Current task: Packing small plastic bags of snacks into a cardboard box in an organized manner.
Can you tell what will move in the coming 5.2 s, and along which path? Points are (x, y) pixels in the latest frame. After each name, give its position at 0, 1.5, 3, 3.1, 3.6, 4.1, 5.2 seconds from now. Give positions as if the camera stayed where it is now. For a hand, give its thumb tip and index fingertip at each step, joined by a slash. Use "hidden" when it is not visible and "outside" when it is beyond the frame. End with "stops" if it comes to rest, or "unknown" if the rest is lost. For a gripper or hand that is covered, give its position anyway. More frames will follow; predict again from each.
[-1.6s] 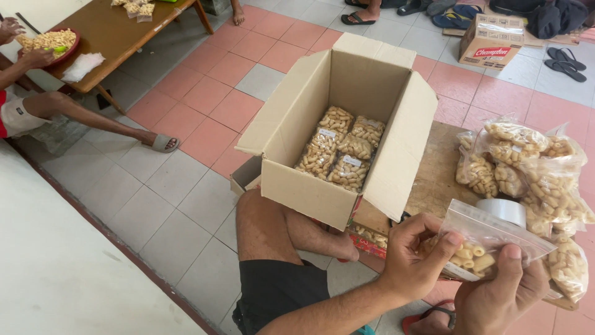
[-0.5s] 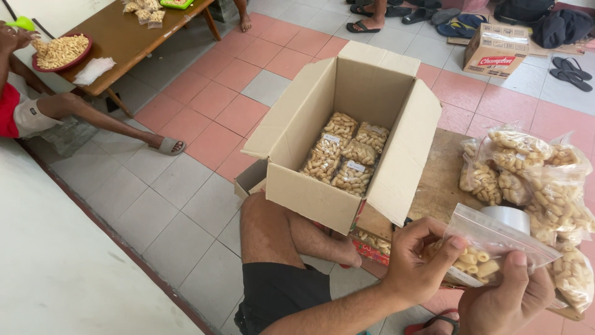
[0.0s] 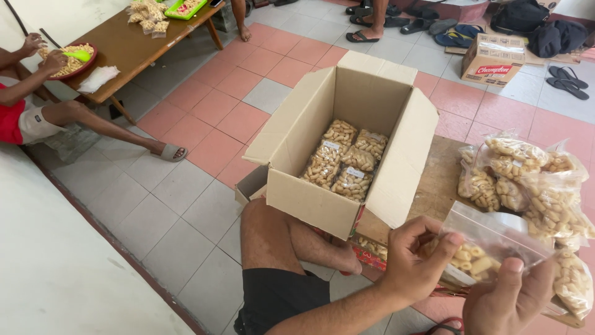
clear zip bag of tube snacks: (478, 251) (446, 250) (487, 273) (490, 272) (484, 265) (472, 254) (352, 114)
left hand: (459, 236)/(446, 247) (426, 217)/(416, 204) (466, 317)/(481, 245) (468, 315)/(486, 243) (459, 293)/(483, 240) (438, 276)/(467, 227) (351, 123)/(341, 107)
right hand: (516, 262)/(531, 235) (424, 269)/(459, 231) (507, 289)/(536, 262) (514, 290)/(540, 263) (497, 285)/(529, 253) (501, 273)/(507, 238) (489, 244)/(518, 222)

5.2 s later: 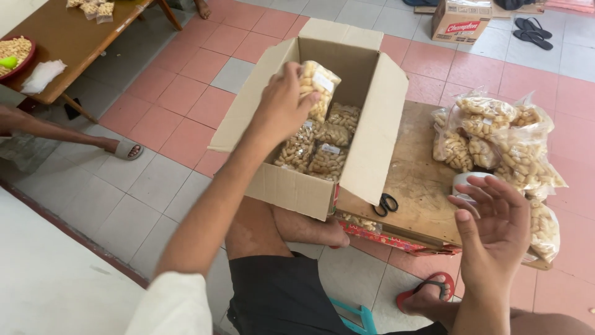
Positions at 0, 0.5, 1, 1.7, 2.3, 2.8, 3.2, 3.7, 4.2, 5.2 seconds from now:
clear zip bag of tube snacks: (317, 88) (348, 107) (348, 110) (342, 112) stops
clear zip bag of tube snacks: hidden hidden hidden hidden hidden hidden (440, 161) (404, 149) (416, 201) (395, 204)
left hand: (319, 98)/(306, 81) (346, 104)/(335, 98) (349, 108)/(337, 108) (325, 71)/(316, 51) (283, 79)/(283, 58) (284, 78)/(283, 58) (288, 81)/(288, 58) (281, 80)/(284, 59) (288, 67)/(275, 37) (378, 211)/(379, 195)
right hand: (463, 208)/(490, 183) (462, 202)/(482, 181) (456, 194)/(471, 175) (497, 194)/(517, 182) (449, 164)/(454, 149) (410, 138)/(407, 123) (460, 159)/(478, 152) (403, 152)/(443, 126) (420, 211)/(438, 196) (413, 210)/(413, 202)

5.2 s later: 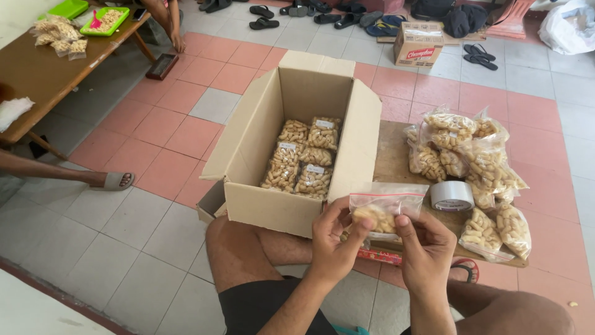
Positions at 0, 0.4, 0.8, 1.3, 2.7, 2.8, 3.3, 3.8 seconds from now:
clear zip bag of tube snacks: (383, 212) (383, 212) (385, 216) (381, 224) (380, 242) (389, 240) (385, 225) (316, 155)
left hand: (369, 219)/(368, 205) (366, 213)/(372, 219) (360, 211)/(364, 210) (358, 215)/(360, 212) (363, 256)/(362, 217) (377, 263)/(366, 212) (375, 250)/(366, 202) (313, 173)/(298, 139)
right hand: (400, 217)/(399, 210) (389, 222)/(391, 210) (404, 218)/(406, 203) (386, 233)/(389, 207) (360, 273)/(388, 223) (378, 269)/(401, 223) (382, 249)/(410, 204) (386, 215)/(403, 187)

